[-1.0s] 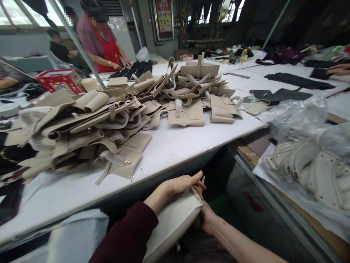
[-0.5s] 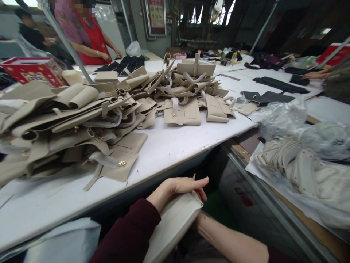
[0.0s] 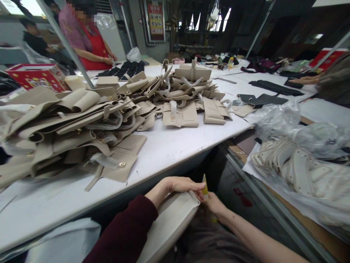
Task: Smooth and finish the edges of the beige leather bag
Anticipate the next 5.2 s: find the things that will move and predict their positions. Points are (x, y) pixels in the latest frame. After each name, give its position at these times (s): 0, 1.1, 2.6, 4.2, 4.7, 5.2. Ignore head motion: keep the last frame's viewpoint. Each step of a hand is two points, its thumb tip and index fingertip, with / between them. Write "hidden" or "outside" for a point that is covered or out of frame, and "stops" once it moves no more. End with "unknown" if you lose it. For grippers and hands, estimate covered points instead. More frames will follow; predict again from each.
yellow plastic scraper tool: hidden (204, 211) (199, 220) (187, 181) (189, 181) (190, 180)
left hand: (206, 186)/(204, 202) (200, 206)/(204, 193) (194, 181)/(192, 173) (187, 187)/(188, 196) unknown

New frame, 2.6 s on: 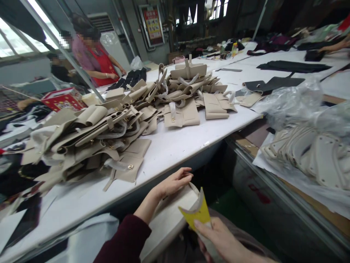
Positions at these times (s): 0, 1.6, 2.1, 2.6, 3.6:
beige leather bag: (170, 218) (177, 218) (177, 219) (177, 219) hidden
yellow plastic scraper tool: (199, 216) (190, 179) (192, 178) (194, 178) (196, 178)
left hand: (193, 179)/(193, 171) (187, 185)/(190, 193) unknown
right hand: (193, 213)/(199, 235) (186, 180)/(184, 194) unknown

